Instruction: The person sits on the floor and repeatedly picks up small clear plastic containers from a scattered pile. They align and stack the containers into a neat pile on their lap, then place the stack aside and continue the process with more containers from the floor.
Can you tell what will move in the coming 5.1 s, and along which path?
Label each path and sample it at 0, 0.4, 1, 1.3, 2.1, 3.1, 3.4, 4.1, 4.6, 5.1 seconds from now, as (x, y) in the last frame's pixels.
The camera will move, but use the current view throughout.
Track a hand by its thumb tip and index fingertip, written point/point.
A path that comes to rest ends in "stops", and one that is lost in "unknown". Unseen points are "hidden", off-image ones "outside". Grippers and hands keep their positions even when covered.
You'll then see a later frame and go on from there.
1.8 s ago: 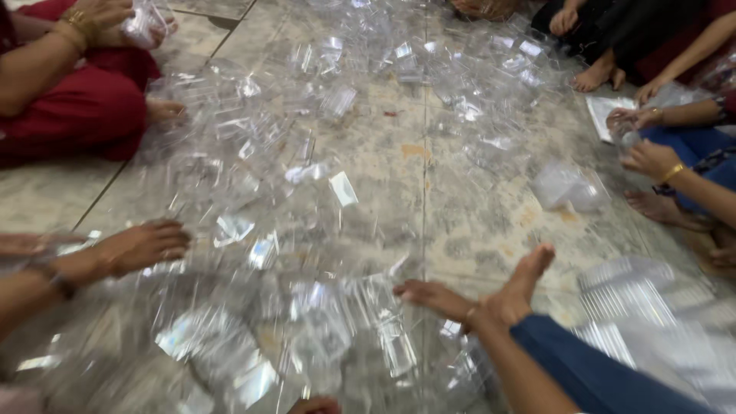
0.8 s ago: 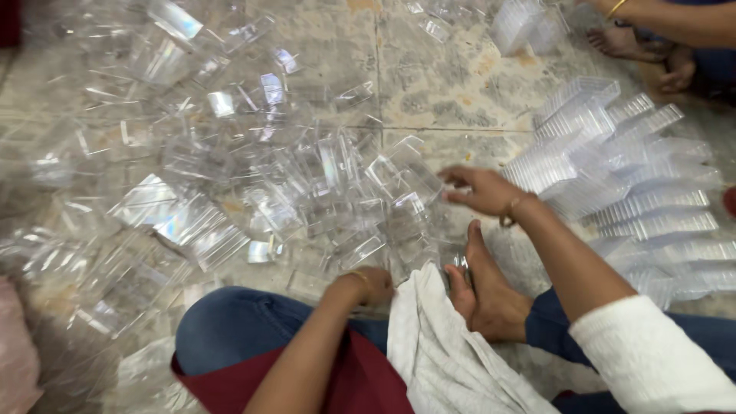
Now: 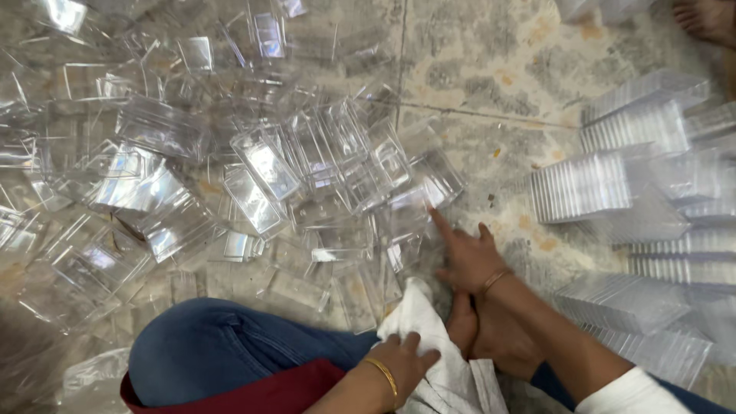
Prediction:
white towel: (435, 351) (429, 350) (435, 397) stops
stack of clear plastic containers: hidden (437, 241) (405, 203) (341, 170) (365, 191) (328, 189) (302, 191) (339, 227) (373, 241) (385, 245)
left hand: (409, 391)/(433, 356) (458, 399)/(472, 377) (391, 202)/(383, 172) (297, 157)/(305, 136) (322, 163)/(340, 156) (296, 164)/(296, 142) (261, 175)/(280, 145) (298, 206)/(319, 180) (347, 207)/(358, 195) (375, 217)/(374, 206)
right hand: (437, 276)/(432, 209) (449, 234)/(441, 203) (432, 210)/(419, 208) (420, 182)/(412, 160) (400, 217)/(398, 199) (449, 239)/(439, 223) (471, 256)/(461, 240) (428, 265)/(434, 243) (423, 236)/(418, 224) (407, 258)/(405, 235)

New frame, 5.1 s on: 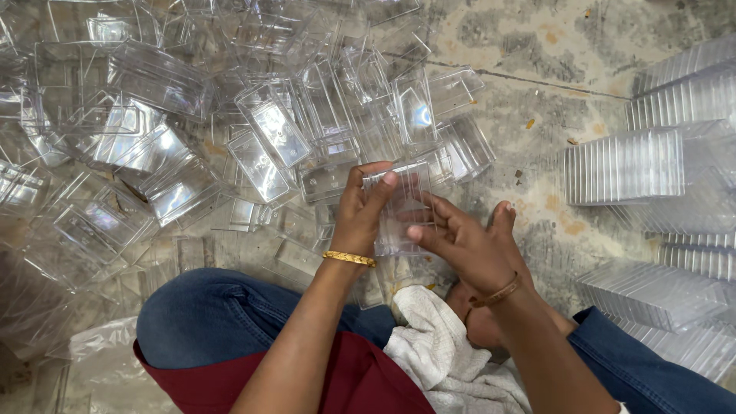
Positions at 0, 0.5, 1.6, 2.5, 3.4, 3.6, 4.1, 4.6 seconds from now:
stack of clear plastic containers: (399, 207) (391, 207) (403, 212) (481, 218) (502, 202) (454, 237) (436, 229) (360, 176)
left hand: (390, 176)/(390, 165) (392, 176)/(384, 158) (406, 190)/(401, 167) (321, 167)/(300, 154) (421, 205)/(424, 174) (433, 211)/(433, 176) (420, 192)/(425, 161) (309, 133)/(322, 121)
right hand: (421, 221)/(420, 197) (502, 212)/(524, 181) (526, 227)/(534, 206) (499, 220)/(491, 191) (531, 201)/(517, 182) (495, 219)/(481, 205) (477, 206)/(462, 196) (470, 161)/(493, 136)

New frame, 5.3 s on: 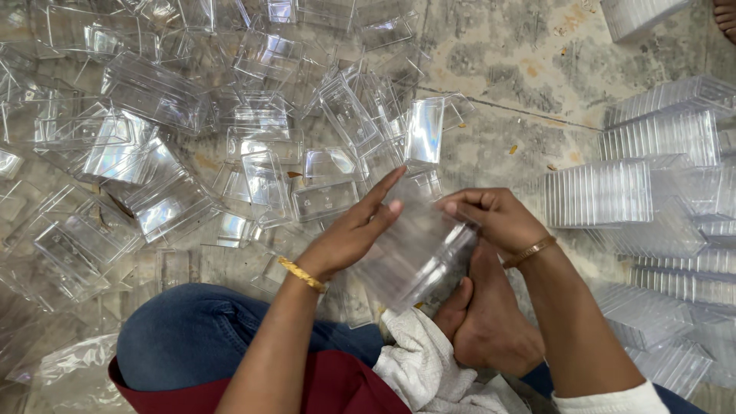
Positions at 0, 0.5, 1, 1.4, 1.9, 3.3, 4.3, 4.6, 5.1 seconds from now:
stack of clear plastic containers: (412, 247) (344, 212) (367, 252) (395, 251) (377, 226) (386, 193) (385, 187) (400, 204) (351, 209)
clear plastic container: hidden (421, 205) (452, 193) (434, 220) hidden hidden hidden hidden hidden
left hand: (401, 204)/(401, 168) (313, 162)/(325, 148) (368, 193)/(369, 189) (403, 210)/(396, 189) (360, 180)/(355, 161) (344, 169)/(336, 136) (319, 168)/(367, 151) (341, 167)/(380, 158) (337, 163)/(380, 154)
right hand: (446, 208)/(435, 207) (430, 216)/(433, 188) (476, 203)/(466, 200) (461, 229)/(443, 225) (460, 157)/(460, 141) (405, 245)/(417, 196) (428, 222)/(461, 156) (437, 247)/(478, 139) (444, 241)/(438, 179)

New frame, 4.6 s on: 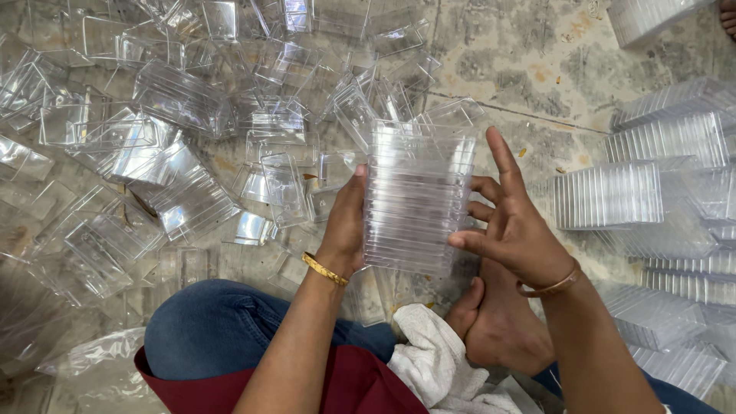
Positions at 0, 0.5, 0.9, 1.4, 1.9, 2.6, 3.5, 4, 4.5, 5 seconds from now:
stack of clear plastic containers: (416, 198) (365, 204) (412, 223) (591, 236) stops
stack of clear plastic containers: hidden hidden hidden hidden (315, 162) (323, 151) (297, 134) (265, 154) (334, 161) (381, 188)
clear plastic container: hidden hidden hidden hidden hidden hidden hidden hidden (437, 226) (414, 214)
left hand: (358, 164)/(394, 157) (353, 161)/(394, 152) (356, 170)/(375, 145) (260, 137)/(265, 121) (334, 153)/(313, 125) (334, 130)/(314, 109) (275, 126)/(253, 109) (216, 126)/(237, 107) (302, 117)/(326, 113) (388, 164)/(383, 162)
right hand: (452, 240)/(491, 135) (460, 233)/(453, 173) (422, 253)/(464, 141) (610, 247)/(561, 241) (598, 259)/(565, 262) (494, 141)/(519, 127) (594, 255)/(624, 230) (351, 293)/(331, 279) (444, 226)/(453, 190) (434, 177)/(430, 166)

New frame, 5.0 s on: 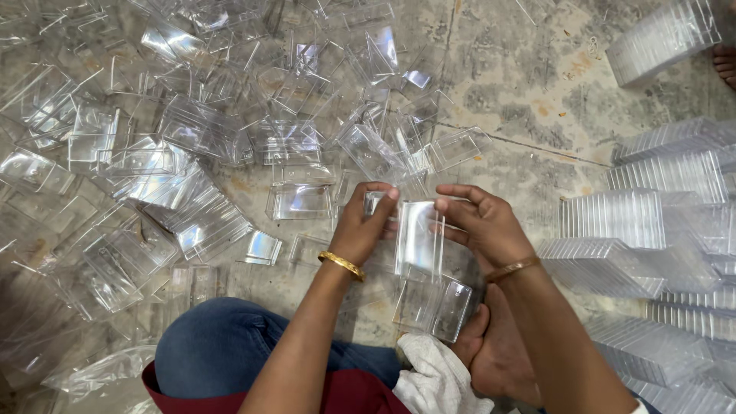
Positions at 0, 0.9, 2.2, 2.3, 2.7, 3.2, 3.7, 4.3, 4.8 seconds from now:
stack of clear plastic containers: (389, 213) (342, 188) (399, 197) (406, 210) (367, 209) (399, 219) (421, 210) (427, 221) (400, 212)
left hand: (397, 190)/(391, 187) (296, 149)/(321, 146) (369, 179)/(420, 198) (372, 183)/(403, 176) (339, 196)/(335, 167) (370, 184)/(375, 166) (397, 200)/(390, 169) (407, 203)/(397, 178) (406, 200)/(371, 162)
right hand: (441, 204)/(436, 193) (357, 209)/(368, 170) (437, 233)/(446, 156) (450, 225)/(449, 151) (434, 235)/(460, 187) (449, 195)/(445, 179) (449, 215)/(453, 188) (452, 229)/(448, 204) (424, 241)/(426, 205)

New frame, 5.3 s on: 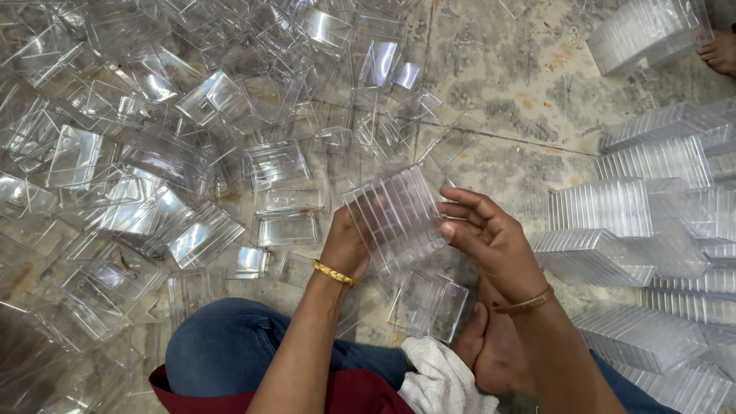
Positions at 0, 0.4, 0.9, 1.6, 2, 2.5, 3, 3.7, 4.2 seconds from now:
stack of clear plastic containers: (394, 216) (388, 217) (383, 220) (385, 224) (402, 219) (412, 205) (402, 193) (411, 207) (394, 208)
clear plastic container: (428, 201) (457, 194) (480, 205) (480, 219) hidden hidden hidden hidden hidden
left hand: (380, 197)/(395, 188) (374, 193)/(382, 188) (372, 193)/(379, 188) (368, 191)/(374, 179) (374, 202)/(371, 171) (388, 197)/(385, 168) (388, 204)/(363, 156) (391, 194)/(362, 163) (367, 170)/(363, 160)
right hand: (448, 230)/(446, 193) (481, 217)/(484, 187) (503, 222)/(504, 192) (488, 211)/(489, 201) (427, 238)/(432, 201) (457, 216)/(467, 188) (479, 208)/(484, 177) (502, 262)/(455, 282) (482, 288)/(462, 309)

